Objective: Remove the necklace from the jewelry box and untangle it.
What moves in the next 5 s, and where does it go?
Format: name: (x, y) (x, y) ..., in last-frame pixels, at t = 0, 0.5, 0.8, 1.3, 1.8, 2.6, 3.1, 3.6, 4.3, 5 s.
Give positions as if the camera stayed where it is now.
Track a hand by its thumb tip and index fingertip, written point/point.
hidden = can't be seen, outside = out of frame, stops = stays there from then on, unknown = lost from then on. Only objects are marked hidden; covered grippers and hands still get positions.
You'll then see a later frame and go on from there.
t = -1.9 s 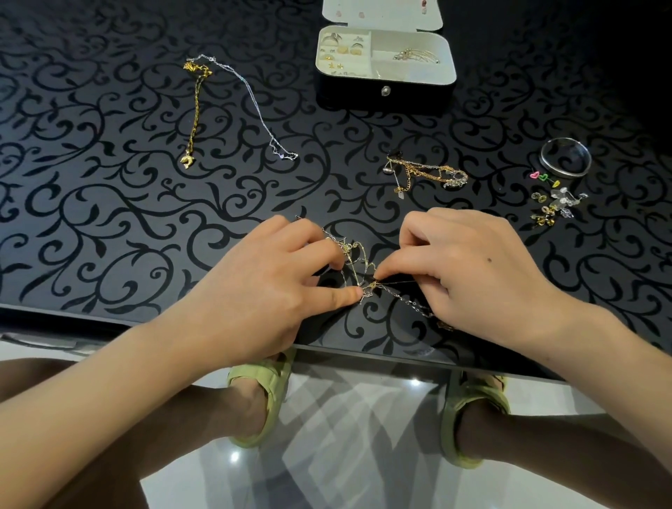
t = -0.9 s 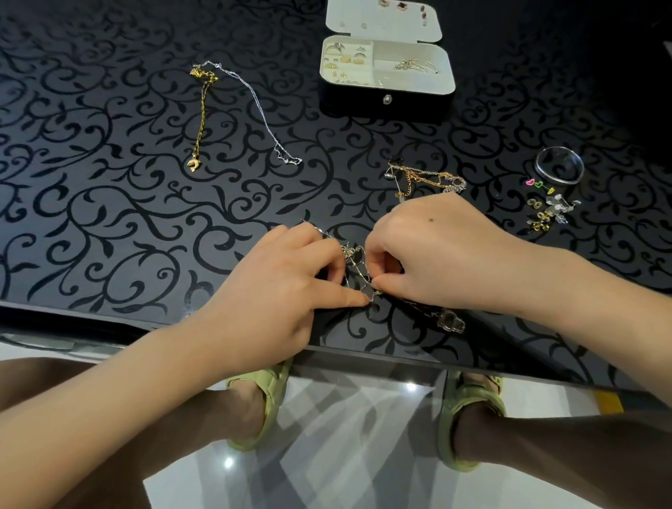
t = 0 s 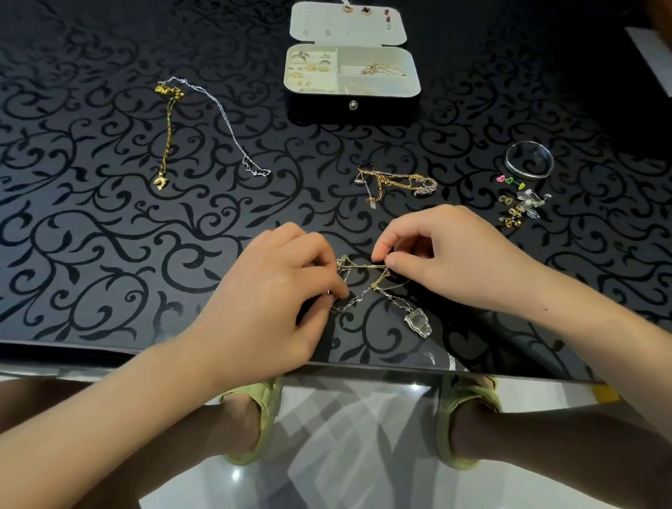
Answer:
silver necklace with translucent pendant: (386, 296) (393, 299) (391, 298) (390, 298) (390, 297) (403, 301) (406, 276) (387, 269) (400, 295) (400, 308)
thin gold necklace with butterfly pendant: (368, 268) (381, 276) (383, 280) (386, 284) (392, 284) (408, 283) (399, 283) (392, 285) (383, 288) (394, 290)
left hand: (330, 293)/(346, 295) (370, 298)/(360, 299) (357, 287)/(352, 288) (362, 247)/(355, 253) (343, 240)/(340, 247) (336, 285)/(377, 264) (309, 301)/(362, 273) (304, 303)/(369, 282) (288, 308)/(367, 287) (301, 301)/(368, 291)
right hand: (384, 255)/(371, 265) (398, 262)/(398, 275) (409, 292)/(419, 299) (422, 271)/(432, 282) (430, 274)/(441, 288) (394, 329)/(398, 301) (431, 253)/(414, 264) (398, 220)/(382, 229) (431, 278)/(415, 297) (419, 307)/(422, 313)

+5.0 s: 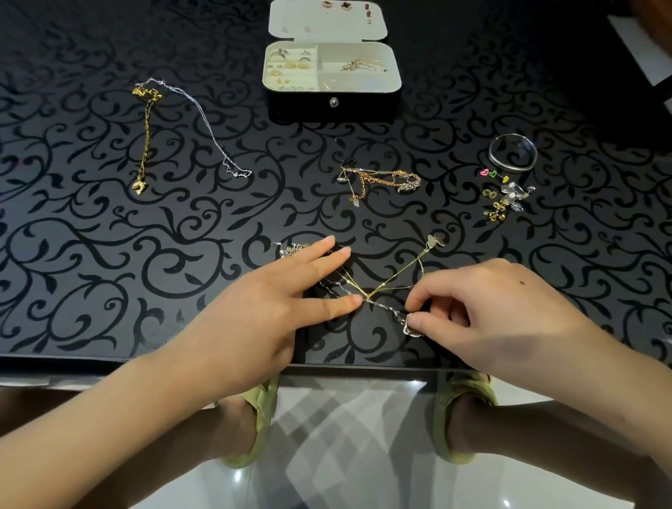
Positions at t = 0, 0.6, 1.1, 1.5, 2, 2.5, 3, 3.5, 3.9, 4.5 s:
silver necklace with translucent pendant: (383, 306) (381, 306) (382, 307) (385, 305) (378, 290) (375, 285) (334, 276) (372, 279) (336, 276) (328, 276)
thin gold necklace with butterfly pendant: (378, 289) (389, 281) (387, 283) (391, 280) (357, 266) (359, 256) (358, 248) (360, 257) (348, 257) (333, 254)
left hand: (283, 304)/(353, 290) (364, 269)/(365, 266) (358, 280)/(357, 277) (360, 256)/(349, 271) (364, 241)/(355, 251) (366, 237)/(372, 243) (359, 230)/(361, 239) (362, 227)/(364, 243) (360, 218)/(365, 229) (354, 220)/(358, 226)
right hand: (402, 305)/(406, 311) (430, 229)/(430, 228) (415, 241)/(424, 242) (406, 234)/(398, 231) (356, 263)/(353, 238) (360, 252)/(354, 234) (332, 255)/(347, 232) (373, 236)/(358, 241) (346, 258)/(348, 255) (333, 258)/(342, 261)

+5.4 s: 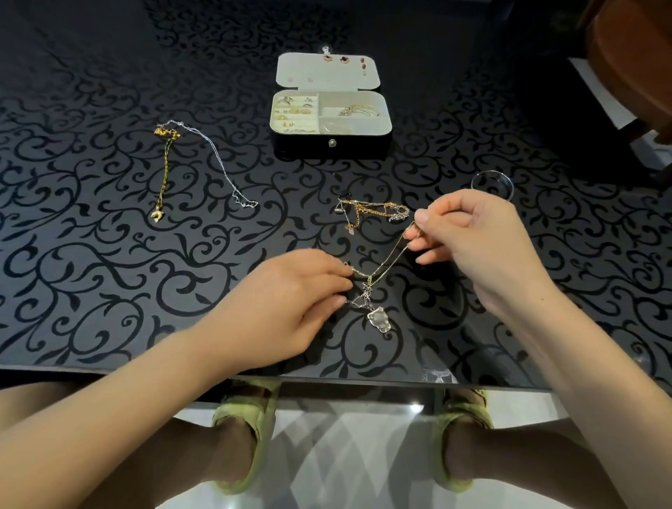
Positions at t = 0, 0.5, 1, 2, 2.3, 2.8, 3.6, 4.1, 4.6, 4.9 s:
silver necklace with translucent pendant: (364, 298) (359, 299) (356, 313) (376, 315) (353, 317) (390, 322) (325, 323) (329, 321) (322, 308) (323, 309)
thin gold necklace with butterfly pendant: (380, 268) (372, 279) (363, 303) (369, 305) (362, 302) (369, 313) (338, 281) (353, 292) (295, 271) (303, 266)
left hand: (342, 297)/(348, 285) (327, 325)/(343, 305) (312, 344)/(329, 323) (339, 364)/(363, 326) (342, 352)/(365, 299) (344, 356)/(370, 312) (295, 278)/(298, 274) (249, 292)/(294, 283) (224, 281)/(262, 264) (244, 298)/(294, 276)
right hand: (415, 213)/(420, 219) (398, 261)/(408, 239) (390, 332)/(396, 318) (395, 274)/(377, 276) (387, 345)/(369, 345) (401, 329)/(396, 316) (340, 339)/(342, 336) (400, 333)/(397, 314) (302, 259)/(297, 246) (303, 248)/(311, 256)

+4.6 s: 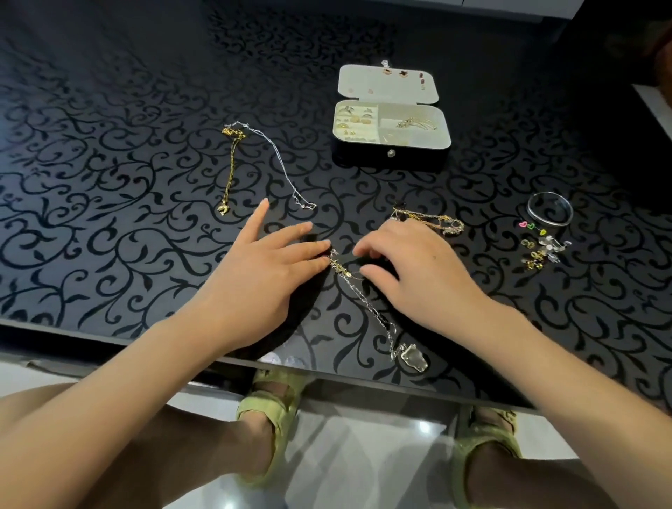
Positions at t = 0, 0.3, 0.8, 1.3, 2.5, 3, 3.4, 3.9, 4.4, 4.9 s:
silver necklace with translucent pendant: (373, 312) (374, 314) (367, 317) (358, 318) (254, 245) (196, 201) (188, 193) (179, 185) stops
thin gold necklace with butterfly pendant: (346, 273) (355, 270) (399, 276) (391, 272) (394, 251) (362, 216) (340, 194) (318, 170) stops
tangled gold and silver chains: (428, 220) (428, 220) (428, 220) (428, 220) (428, 220) (428, 220) (428, 220) (428, 220) (429, 223) (410, 283)
left hand: (285, 276)/(315, 263) (301, 294)/(345, 278) (271, 287)/(329, 291) (274, 271)/(314, 287) (157, 151)/(175, 169) (123, 108)/(135, 124) unknown
right hand: (358, 262)/(353, 249) (358, 251)/(364, 260) (411, 248)/(413, 261) (392, 259)/(403, 254) (327, 124)/(315, 153) unknown

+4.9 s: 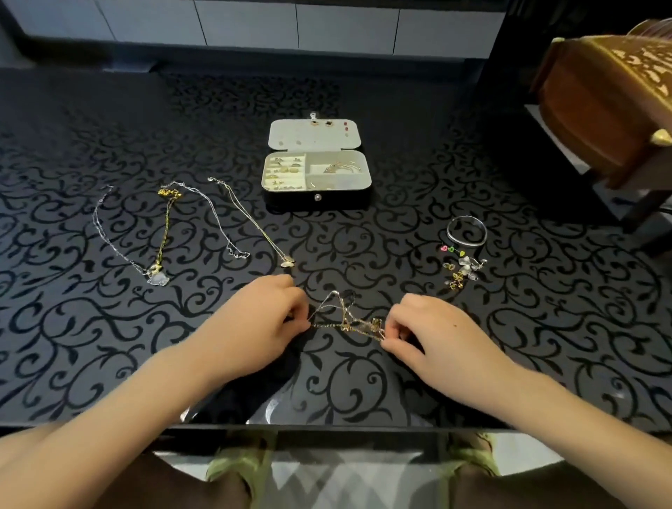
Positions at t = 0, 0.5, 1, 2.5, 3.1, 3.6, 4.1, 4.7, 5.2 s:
tangled gold and silver chains: (348, 320) (361, 355) (365, 348) (385, 324) (375, 333) (381, 338) (358, 331) (356, 328) (361, 332)
left hand: (314, 317)/(303, 318) (353, 333)/(355, 315) (351, 328)/(351, 322) (339, 349)/(366, 333) (323, 354)/(364, 347) (320, 359)/(367, 354) (297, 341)/(337, 331) (292, 339)/(314, 344) (318, 322)/(315, 316)
right hand: (374, 332)/(386, 337) (369, 346)/(369, 338) (379, 337)/(383, 344) (410, 314)/(397, 306) (388, 328)/(391, 333) (404, 327)/(411, 338) (366, 323)/(372, 320) (371, 319)/(376, 321) (330, 306)/(334, 310)

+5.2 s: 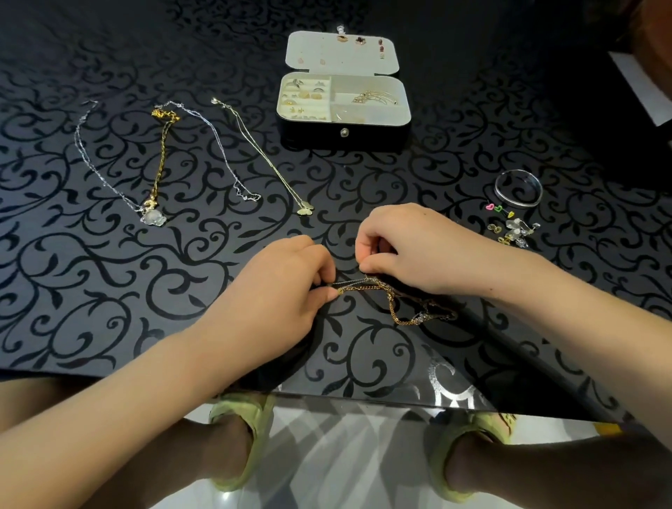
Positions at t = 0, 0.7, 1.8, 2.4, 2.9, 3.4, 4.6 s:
tangled gold and silver chains: (388, 295) (390, 295) (377, 302) (391, 305) (392, 301) (391, 296) (420, 313)
left hand: (340, 280)/(336, 273) (334, 259)/(338, 261) (360, 241)/(366, 239) (374, 229)/(370, 219) (380, 318)/(382, 296) (366, 309)/(402, 309) (413, 297)/(414, 273)
right hand: (354, 262)/(360, 268) (375, 262)/(375, 258) (388, 285)/(379, 276) (367, 234)/(372, 248) (377, 222)/(377, 233) (386, 297)/(396, 286) (429, 307)/(432, 303)

